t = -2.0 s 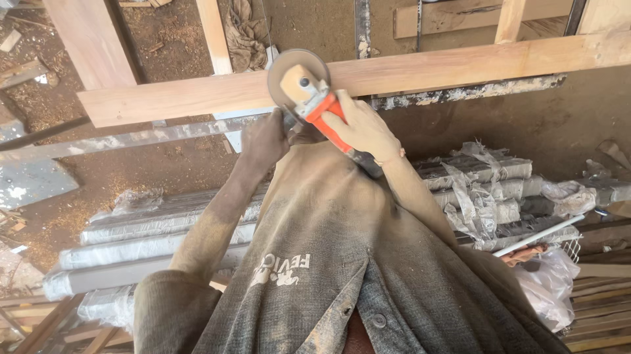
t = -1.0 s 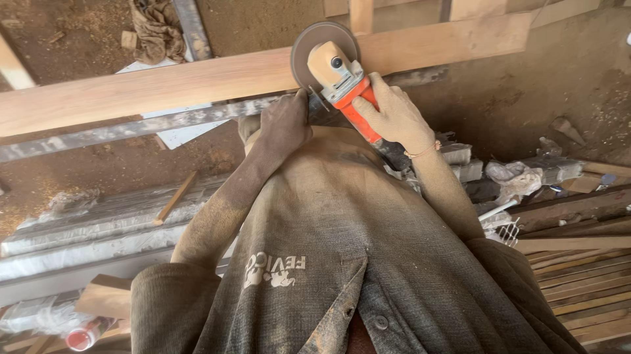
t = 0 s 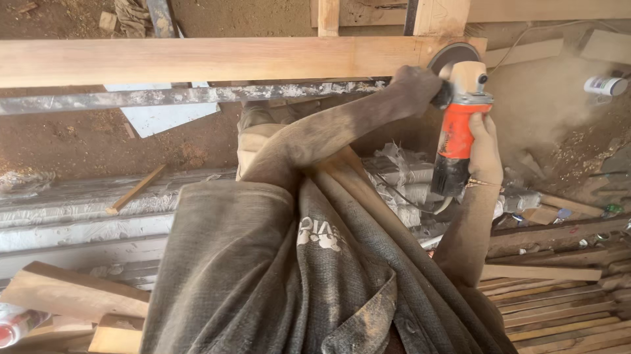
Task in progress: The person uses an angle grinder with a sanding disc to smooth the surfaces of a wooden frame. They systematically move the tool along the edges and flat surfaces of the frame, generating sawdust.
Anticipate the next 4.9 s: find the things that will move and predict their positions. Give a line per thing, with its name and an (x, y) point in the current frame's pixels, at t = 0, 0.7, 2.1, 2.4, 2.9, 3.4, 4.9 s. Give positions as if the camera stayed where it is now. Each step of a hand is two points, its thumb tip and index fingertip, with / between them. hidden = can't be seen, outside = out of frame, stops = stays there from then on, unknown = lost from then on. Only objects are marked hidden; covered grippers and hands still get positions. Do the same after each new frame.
orange angle grinder with sanding disc: (465, 112) (210, 127) (520, 101) (485, 80) (495, 69) (485, 64) (481, 63)
left hand: (419, 106)/(423, 99) (181, 149)/(182, 143) (454, 104)/(453, 94) (420, 91)/(422, 82) (425, 88)/(429, 75) (419, 89)/(421, 75) (414, 95)/(419, 73)
right hand: (478, 111)/(465, 104) (206, 139)/(232, 122) (533, 102)/(517, 89) (500, 84)/(495, 66) (507, 66)/(501, 47) (499, 69)/(500, 54) (491, 66)/(491, 53)

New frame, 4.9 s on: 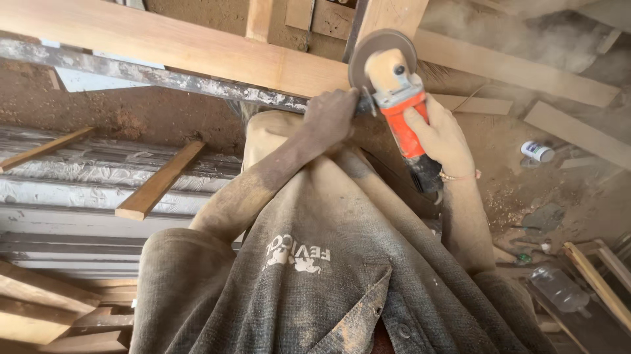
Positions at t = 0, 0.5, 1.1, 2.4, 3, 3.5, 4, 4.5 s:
orange angle grinder with sanding disc: (402, 104) (405, 107) (375, 120) (347, 121) (434, 138) (335, 123) (363, 128) (353, 118)
left hand: (344, 121)/(350, 101) (342, 115)/(349, 105) (316, 134)/(322, 118) (295, 136)/(301, 119) (376, 133)/(378, 126) (278, 132)/(289, 129) (301, 126)/(310, 120) (299, 115)/(306, 110)
right hand: (408, 110)/(411, 98) (413, 111)/(415, 98) (382, 127)/(389, 115) (361, 130)/(366, 115) (447, 143)/(447, 127) (350, 133)/(349, 123) (379, 129)/(376, 127) (370, 123)/(366, 118)

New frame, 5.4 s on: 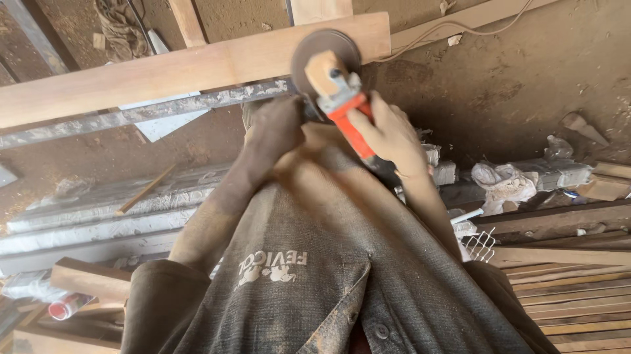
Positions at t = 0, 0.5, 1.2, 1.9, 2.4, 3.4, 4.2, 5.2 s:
orange angle grinder with sanding disc: (346, 106) (395, 109) (396, 86) (401, 94) (373, 92) (499, 119) (517, 157) (357, 87)
left hand: (293, 121)/(303, 107) (338, 127)/(342, 111) (338, 108)/(343, 92) (343, 114)/(347, 94) (322, 117)/(328, 96) (471, 86)/(474, 46) unknown
right hand: (351, 110)/(364, 104) (402, 113)/(408, 96) (396, 88)/(406, 74) (394, 95)/(401, 80) (371, 96)/(382, 85) (471, 140)/(494, 113) (486, 164)/(502, 153) (347, 119)/(360, 84)

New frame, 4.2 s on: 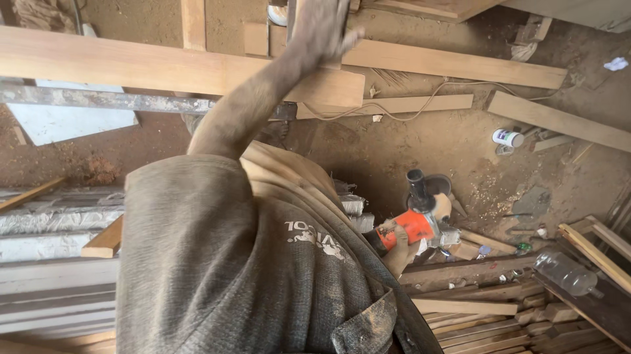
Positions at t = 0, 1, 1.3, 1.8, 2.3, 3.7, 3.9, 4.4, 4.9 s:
orange angle grinder with sanding disc: (422, 224) (307, 142) (255, 149) (251, 132) (302, 17) outside outside outside outside
right hand: (400, 226)/(411, 219) (294, 167)/(310, 140) (243, 176)/(265, 142) (249, 135)/(259, 114) (302, 13)/(297, 13) outside outside outside outside

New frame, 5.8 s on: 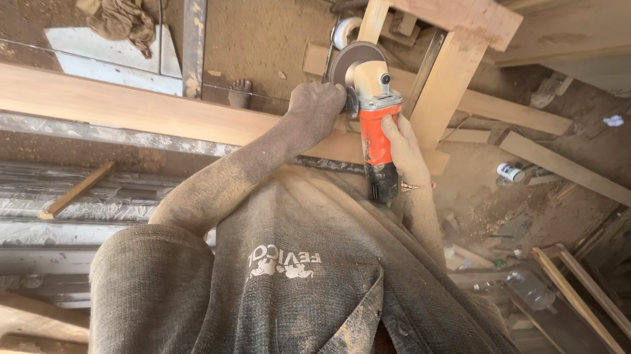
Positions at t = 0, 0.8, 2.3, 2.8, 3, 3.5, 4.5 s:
orange angle grinder with sanding disc: (380, 114) (361, 227) (367, 223) (376, 199) (397, 159) (382, 197) (375, 224)
left hand: (321, 113)/(326, 104) (314, 224)/(313, 216) (316, 222)/(320, 213) (329, 201)/(329, 191) (350, 158)/(352, 155) (332, 193)/(332, 186) (327, 229)/(330, 217)
right hand: (385, 116)/(370, 114) (364, 234)/(364, 214) (371, 227)/(366, 210) (382, 202)/(374, 191) (407, 160)/(393, 153) (388, 199)/(378, 189) (380, 233)/(373, 217)

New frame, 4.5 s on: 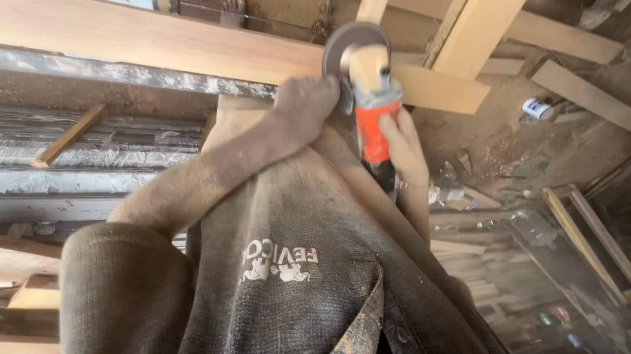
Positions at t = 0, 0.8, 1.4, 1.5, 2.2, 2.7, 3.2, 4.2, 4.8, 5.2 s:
orange angle grinder with sanding disc: (378, 108) (390, 58) (373, 150) (373, 160) (376, 125) (409, 6) (370, 172) (392, 105) (399, 94) (417, 61)
left hand: (314, 114)/(318, 99) (321, 50)/(326, 46) (315, 144)/(315, 134) (314, 153)/(315, 144) (310, 127)/(311, 114) (334, 22)/(340, 10) (311, 169)/(311, 151) (317, 104)/(321, 81) (318, 88)/(331, 64) (332, 55)/(337, 44)
right hand: (383, 118)/(376, 102) (400, 59)/(384, 56) (379, 153)/(371, 136) (379, 167)/(376, 144) (385, 133)/(383, 110) (424, 8)/outside (378, 175)/(382, 151) (402, 108)/(393, 90) (411, 88)/(401, 72) (427, 67)/(413, 52)

